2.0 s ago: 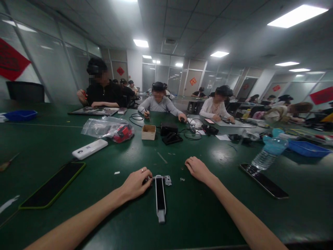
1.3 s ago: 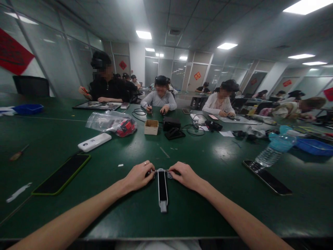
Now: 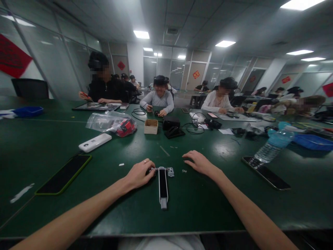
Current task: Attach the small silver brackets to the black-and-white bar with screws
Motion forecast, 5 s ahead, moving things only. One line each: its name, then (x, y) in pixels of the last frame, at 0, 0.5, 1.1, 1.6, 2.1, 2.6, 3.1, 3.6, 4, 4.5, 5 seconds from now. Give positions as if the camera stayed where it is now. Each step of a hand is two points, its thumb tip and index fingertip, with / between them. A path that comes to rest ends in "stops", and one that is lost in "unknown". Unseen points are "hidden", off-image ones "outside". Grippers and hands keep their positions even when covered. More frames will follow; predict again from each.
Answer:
left hand: (154, 169)/(155, 169) (153, 168)/(154, 166) (161, 179)/(160, 178) (160, 178)/(161, 178) (159, 178)/(161, 177) (160, 178)/(162, 175) (159, 174)/(160, 172) (152, 167)/(154, 166) (154, 170)/(154, 170) stops
right hand: (185, 161)/(182, 158) (183, 161)/(183, 161) (164, 180)/(162, 181) (163, 180)/(163, 182) (163, 179)/(163, 181) (164, 179)/(162, 179) (165, 180)/(160, 177) (172, 169)/(169, 169) stops

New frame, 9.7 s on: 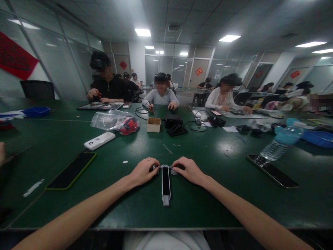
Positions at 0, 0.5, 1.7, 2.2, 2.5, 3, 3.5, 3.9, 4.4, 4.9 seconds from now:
right hand: (174, 169)/(172, 168) (174, 166)/(172, 168) (174, 170)/(173, 167) (174, 171)/(173, 168) (176, 169)/(173, 167) (190, 170)/(191, 169) (186, 171)/(185, 172) (174, 171)/(174, 169) (170, 168)/(170, 168) (174, 169)/(173, 169)

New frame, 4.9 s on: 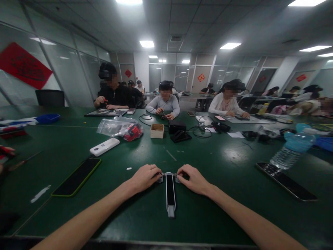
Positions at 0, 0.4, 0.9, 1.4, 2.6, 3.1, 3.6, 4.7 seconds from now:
left hand: (160, 175)/(161, 174) (161, 176)/(161, 175) (161, 174)/(161, 174) (161, 175)/(161, 174) (161, 175)/(161, 175) (161, 175)/(161, 175) (161, 176)/(161, 175) (155, 168)/(159, 170)
right hand: (178, 176)/(178, 176) (178, 176)/(177, 176) (177, 176)/(178, 176) (178, 176)/(178, 176) (178, 176)/(178, 177) (178, 176)/(178, 177) (178, 176)/(178, 177) (171, 179)/(175, 179)

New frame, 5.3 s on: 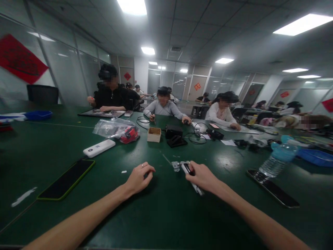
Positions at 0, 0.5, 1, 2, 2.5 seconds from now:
black-and-white bar: (193, 178) (229, 159) (229, 159) (221, 155) (221, 155)
small silver bracket: (176, 166) (219, 154) (219, 153) hidden hidden
right hand: (188, 175)/(190, 173) (225, 156)/(229, 157) (225, 154)/(225, 151) (225, 155)/(219, 149) (224, 156)/(220, 150)

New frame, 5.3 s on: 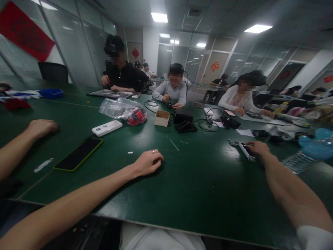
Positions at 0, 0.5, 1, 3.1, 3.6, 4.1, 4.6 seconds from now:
black-and-white bar: (246, 151) (247, 151) (248, 152) hidden hidden (245, 151) (174, 179)
right hand: (247, 145)/(246, 146) (252, 148)/(251, 148) (244, 147)/(249, 152) unknown

